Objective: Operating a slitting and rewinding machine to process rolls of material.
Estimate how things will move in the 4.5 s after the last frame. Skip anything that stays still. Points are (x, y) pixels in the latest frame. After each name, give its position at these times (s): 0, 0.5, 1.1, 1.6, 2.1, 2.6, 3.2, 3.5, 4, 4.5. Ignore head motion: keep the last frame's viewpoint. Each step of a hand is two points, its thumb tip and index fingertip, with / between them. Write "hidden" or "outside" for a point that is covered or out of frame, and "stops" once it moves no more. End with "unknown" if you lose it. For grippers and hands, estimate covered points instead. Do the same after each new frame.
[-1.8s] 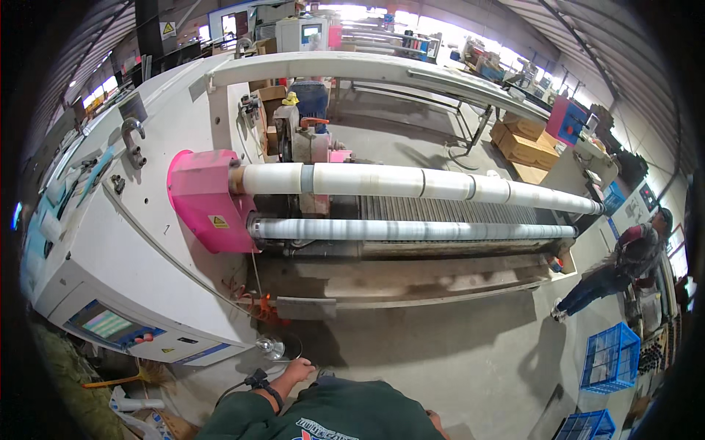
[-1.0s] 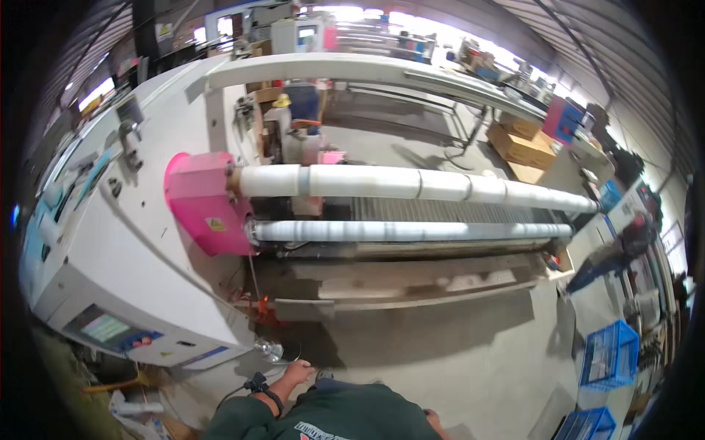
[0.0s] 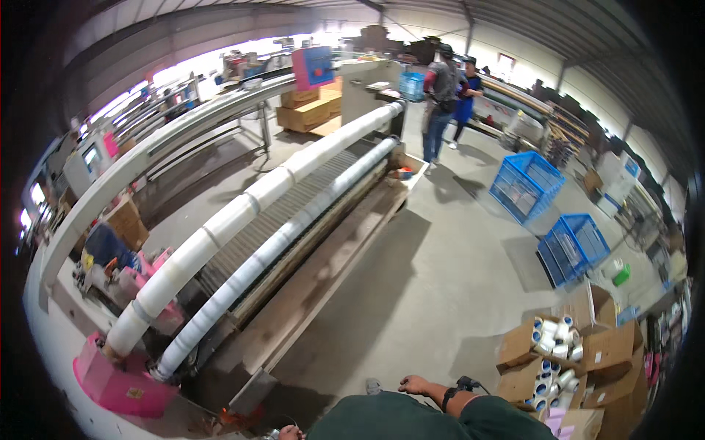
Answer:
left hand: (296, 423)/(299, 427) (294, 402)/(297, 406) (300, 418)/(301, 423) (307, 425)/(308, 429) (306, 422)/(307, 428) (305, 421)/(305, 423) (309, 424)/(311, 426) (310, 422)/(310, 424) (309, 420)/(306, 421) (304, 426)/(307, 430)
right hand: (397, 390)/(400, 385) (393, 393)/(398, 389) (407, 391)/(410, 385) (408, 376)/(408, 373) (408, 379)/(409, 375) (407, 380)/(409, 376) (410, 376)/(411, 372) (414, 373)/(416, 370) (413, 370)/(415, 369) (408, 373)/(411, 371)

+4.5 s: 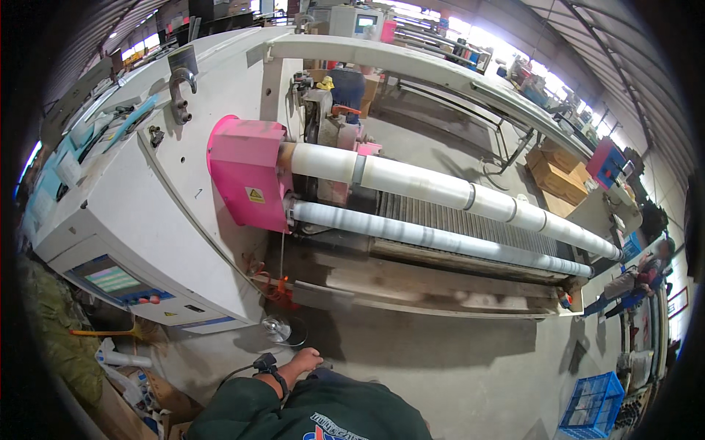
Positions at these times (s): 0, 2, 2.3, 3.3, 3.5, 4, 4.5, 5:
long row of slit white film rolls: (582, 238) (582, 238) (582, 238) (566, 234) (567, 236) (581, 247) (577, 256) (586, 261)
left hand: (322, 359)/(317, 363) (429, 311)/(427, 310) (493, 289)/(489, 292) (543, 218)/(530, 217) (539, 217)/(523, 215) (551, 227)/(535, 222) (577, 240)/(565, 234) (583, 243)/(571, 236)
right hand: (408, 418)/(409, 419) (475, 398)/(469, 403) (484, 397)/(478, 400) (538, 393)/(535, 395) (557, 364)/(554, 364) (611, 279)/(607, 280) (618, 262)/(614, 258) (620, 263)/(616, 257)

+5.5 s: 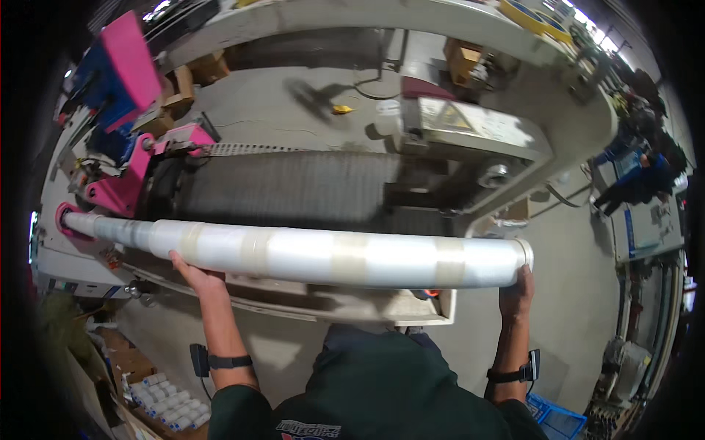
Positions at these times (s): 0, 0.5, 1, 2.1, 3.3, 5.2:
long row of slit white film rolls: (336, 258) (497, 264) (510, 296) hidden hidden hidden
narrow white film end ring: (524, 260) (619, 261) (639, 290) hidden hidden outside
left hand: (171, 255)/(186, 234) (387, 275)/(391, 249) (464, 355)/(447, 304) unknown
right hand: (526, 266)/(516, 244) (616, 266)/(606, 251) (634, 294)/(628, 271) unknown

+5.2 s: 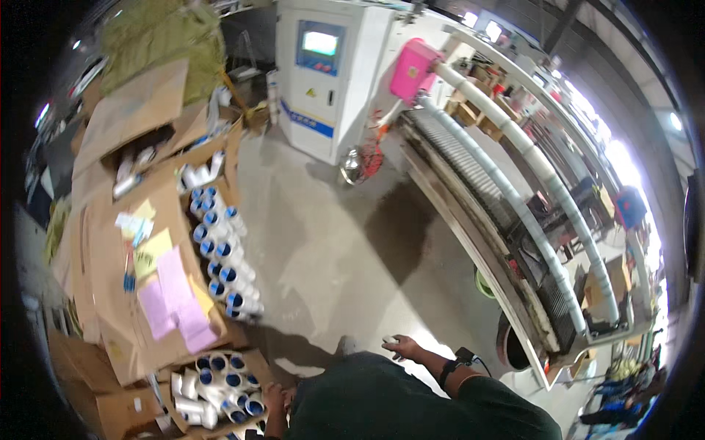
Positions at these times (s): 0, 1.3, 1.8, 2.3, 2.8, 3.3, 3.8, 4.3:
long row of slit white film rolls: (504, 124) (504, 124) (490, 123) (513, 151) (549, 198) (562, 200) (572, 221) (572, 228)
narrow white film end ring: (390, 342) (456, 273) (471, 245) (465, 252) (483, 307) (505, 345) (565, 371) hidden
left hand: (273, 388)/(271, 383) (400, 94)/(400, 104) (428, 71)/(427, 80) (457, 86)/(456, 94) (508, 127)/(504, 134) (517, 133)/(512, 137) (520, 141)/(519, 146) (526, 152)/(521, 155)
right hand: (382, 347)/(389, 340) (452, 266)/(451, 277) (470, 237)/(467, 250) (465, 241)/(460, 258) (484, 297)/(478, 308) (508, 337)/(499, 344) (563, 365)/(558, 370) (607, 297)/(619, 289)

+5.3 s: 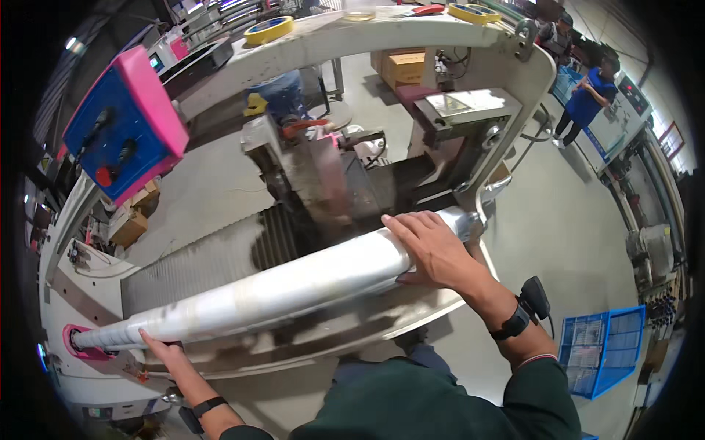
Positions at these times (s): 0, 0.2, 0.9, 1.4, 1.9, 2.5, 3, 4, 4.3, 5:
long row of slit white film rolls: (270, 294) (312, 280) (346, 266) (367, 253) (469, 225) (525, 219) (453, 311) outside outside outside
left hand: (139, 328)/(150, 317) (153, 326)/(165, 313) (161, 333)/(157, 323) (175, 313)/(177, 301) (340, 287)/(324, 276) (498, 252)/(480, 238) outside outside outside unknown
right hand: (407, 277)/(391, 223) (448, 259)/(432, 207) (438, 250)/(429, 200) (462, 244)/(459, 195) (569, 179)/(557, 171) (642, 181)/(631, 168) (613, 195)/(589, 176) outside outside outside

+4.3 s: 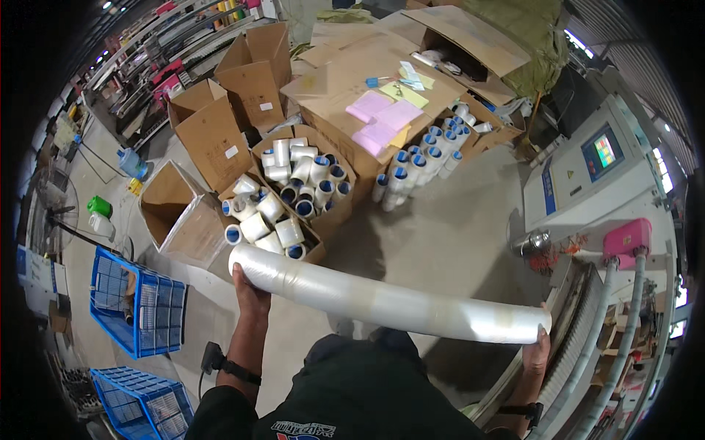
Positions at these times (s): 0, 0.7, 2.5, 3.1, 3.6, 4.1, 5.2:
long row of slit white film rolls: (386, 305) (336, 156) hidden hidden hidden hidden hidden
short brown cardboard core ring: hidden hidden hidden (639, 250) (639, 250) (639, 250) (634, 288)
left hand: (234, 265)/(250, 255) (215, 123)/(222, 126) (305, 224)/(300, 225) (368, 201)/(366, 200) (443, 193)/(439, 193) (584, 216)/(577, 222) (636, 285)/(634, 296)
right hand: (543, 328)/(542, 304) (459, 194)/(453, 193) (405, 275)/(413, 279) (446, 269)/(451, 273) (476, 298)/(472, 306) (490, 314)/(488, 318) (524, 324)/(514, 329)

